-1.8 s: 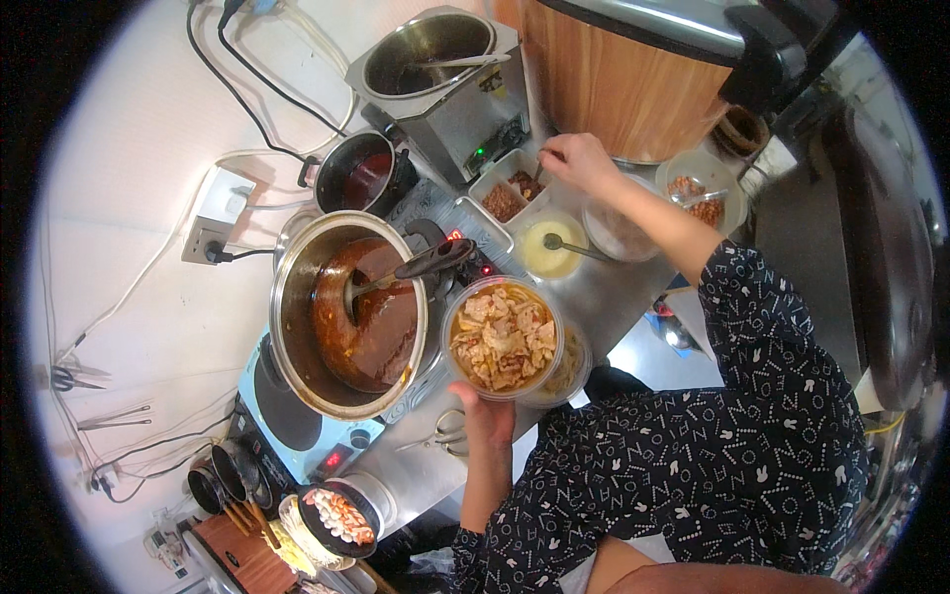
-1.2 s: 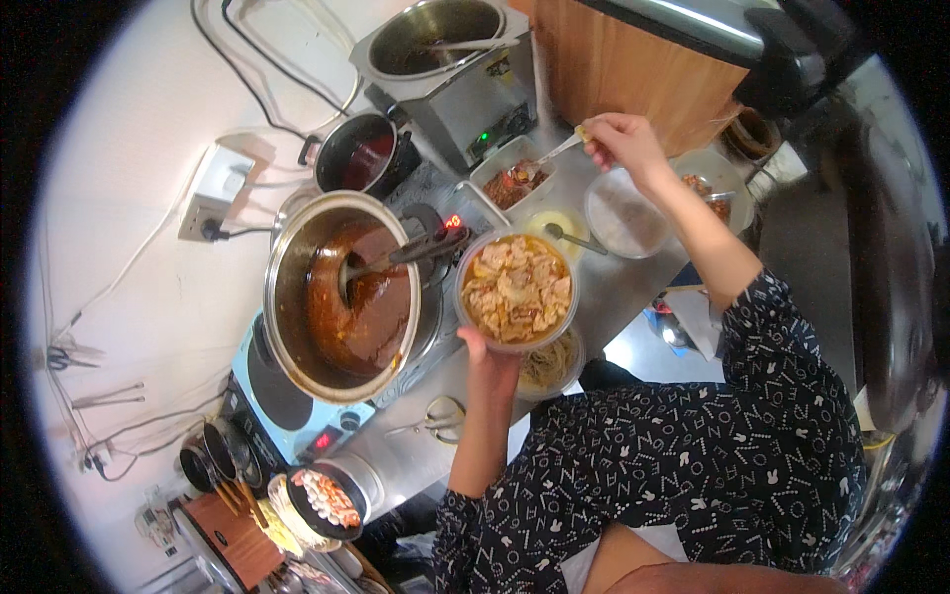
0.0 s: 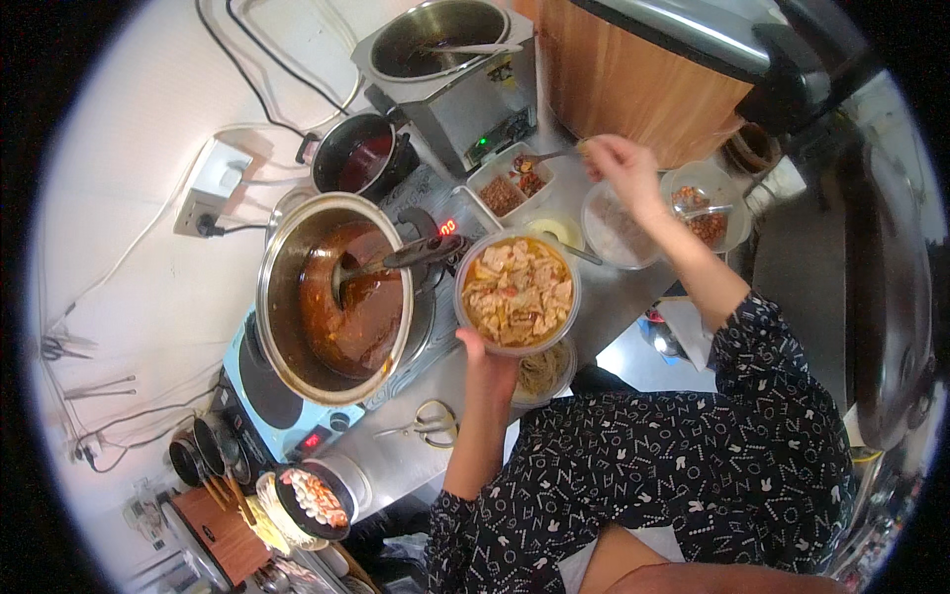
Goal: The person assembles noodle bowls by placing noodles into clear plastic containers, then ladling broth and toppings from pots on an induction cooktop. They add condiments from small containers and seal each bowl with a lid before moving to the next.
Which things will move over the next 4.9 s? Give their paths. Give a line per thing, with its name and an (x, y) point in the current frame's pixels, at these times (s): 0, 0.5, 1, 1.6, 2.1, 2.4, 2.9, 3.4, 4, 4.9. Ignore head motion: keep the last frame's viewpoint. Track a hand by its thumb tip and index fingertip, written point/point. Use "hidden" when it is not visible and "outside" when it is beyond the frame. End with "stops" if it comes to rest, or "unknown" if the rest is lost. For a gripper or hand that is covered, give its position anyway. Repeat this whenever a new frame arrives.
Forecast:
clear plastic bowl of meat and broth: (517, 291) (502, 309) (507, 298) (520, 277) (512, 291) (505, 297) (508, 296) (519, 284) (505, 292) (482, 306)
small metal condiment spoon: (549, 156) (518, 170) (531, 165) (548, 232) (532, 174) (535, 167) (553, 161) (557, 221) (554, 171) (533, 182)
steel ladle: (472, 49) (472, 49) (472, 49) (472, 49) (472, 49) (472, 49) (472, 49) (472, 49) (472, 49) (477, 77)
left hand: (449, 326)/(490, 286) (441, 352)/(476, 307) (442, 338)/(482, 293) (455, 310)/(494, 271) (445, 332)/(483, 284) (439, 338)/(479, 295) (443, 337)/(483, 294) (449, 322)/(491, 280) unknown
right hand: (589, 146)/(582, 148) (522, 178)/(527, 176) (558, 139)/(556, 154) (592, 192)/(585, 208) (563, 179)/(561, 170) (548, 173)/(548, 165) (579, 144)/(576, 157) (600, 189)/(592, 204) (601, 160)/(590, 170) (493, 87)/(487, 81)

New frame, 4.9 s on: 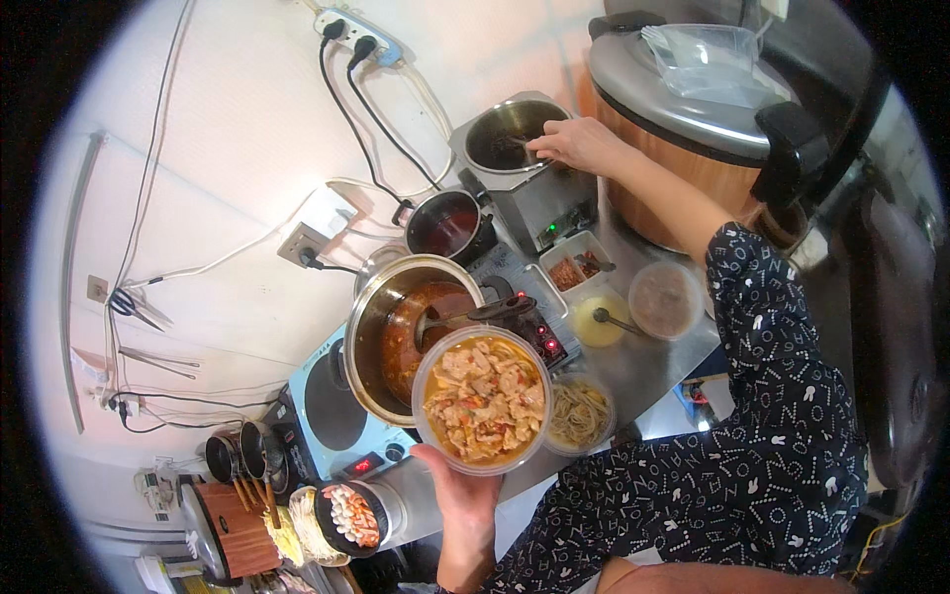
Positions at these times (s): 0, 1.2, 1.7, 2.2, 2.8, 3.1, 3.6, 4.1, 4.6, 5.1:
clear plastic bowl of meat and broth: (482, 399) (426, 276) (422, 291) (421, 284) (397, 318) (369, 402) (412, 514) (439, 532) (460, 501) (452, 475)
steel ladle: (522, 144) (473, 162) (433, 231) (426, 241) (511, 144) (526, 158) (535, 150) hidden hidden hidden
kitchen scissors: (443, 486) (443, 486) (443, 486) (443, 486) (443, 486) (443, 486) (443, 486) (432, 463) (419, 501) (419, 501)
left hand: (404, 446)/(447, 393) (375, 306)/(414, 275) (371, 315)/(409, 285) (372, 309)/(412, 283) (339, 366)/(377, 320) (322, 458)/(347, 410) (380, 560)/(390, 518) (405, 564)/(421, 530) (445, 496)/(465, 469) (458, 489)/(473, 482)
right hand: (540, 155)/(537, 148) (549, 83)/(534, 100) (519, 154)/(502, 170) (528, 175)/(509, 184) (547, 144)/(536, 139) (561, 159)/(554, 145) (540, 444)/(533, 443) (453, 480)/(446, 468) (503, 459)/(501, 462) (523, 400)/(524, 401)

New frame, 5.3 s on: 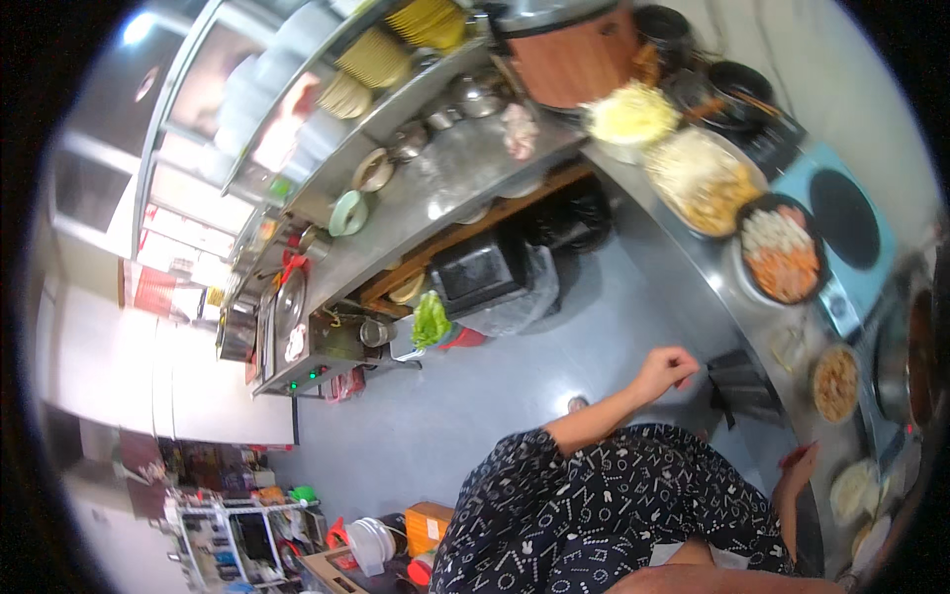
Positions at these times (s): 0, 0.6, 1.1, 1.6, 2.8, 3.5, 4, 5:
clear round plastic lid: hidden hidden (280, 141) (275, 136) (480, 151) (697, 142) (682, 122) (682, 112)
left hand: (694, 367)/(691, 372) (364, 347)/(375, 346) (320, 367)/(313, 374) (317, 331)/(316, 332) (478, 151)/(498, 145) (671, 117)/(686, 125) (670, 121)/(686, 118) (668, 107)/(676, 102)
right hand: (810, 441)/(796, 446) (395, 247)/(387, 240) (286, 147)/(285, 141) (282, 136)/(284, 130) (496, 162)/(508, 153) (712, 171)/(728, 179) (693, 146)/(715, 150) (685, 138)/(694, 145)

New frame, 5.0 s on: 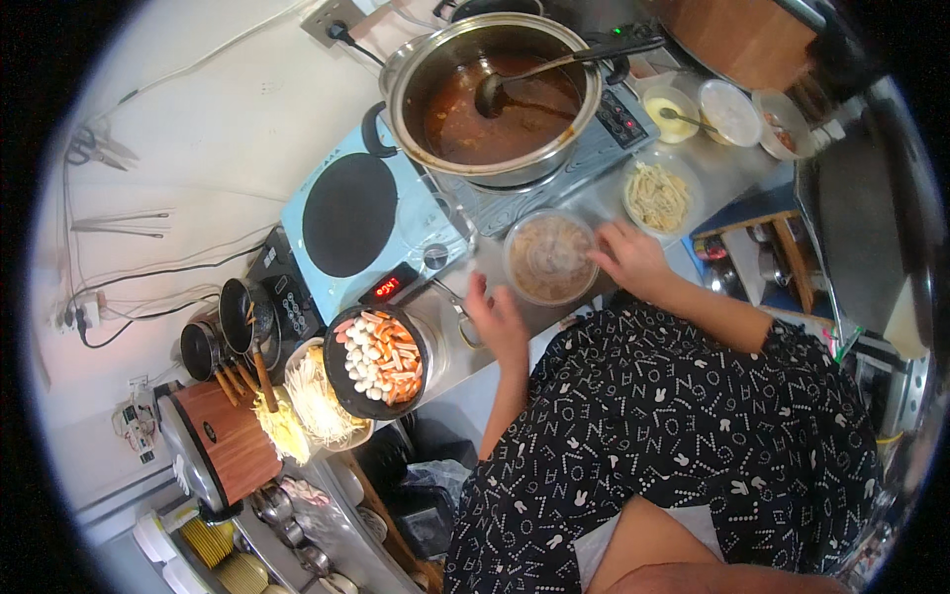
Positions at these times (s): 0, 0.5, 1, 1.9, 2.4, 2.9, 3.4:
clear plastic bowl of meat and broth: (551, 258) (551, 258) (561, 275) (744, 110) (753, 81) stops
clear round plastic lid: (551, 255) (551, 255) (555, 271) (743, 106) (760, 70) stops
clear plastic bowl of noodles: (659, 196) (659, 196) (659, 196) (653, 208) (636, 238) (522, 235) (486, 202)
left hand: (500, 285)/(475, 272) (553, 278)/(516, 248) (529, 300)/(508, 284) (612, 212)/(612, 214) (579, 262)/(593, 254) (479, 281)/(493, 254) (451, 251)/(464, 227)
right hand: (587, 257)/(594, 243) (544, 271)/(532, 226) (568, 276)/(565, 249) (761, 126)/(755, 125) (643, 71)/(623, 39) (619, 63)/(612, 46) (609, 55)/(609, 52)

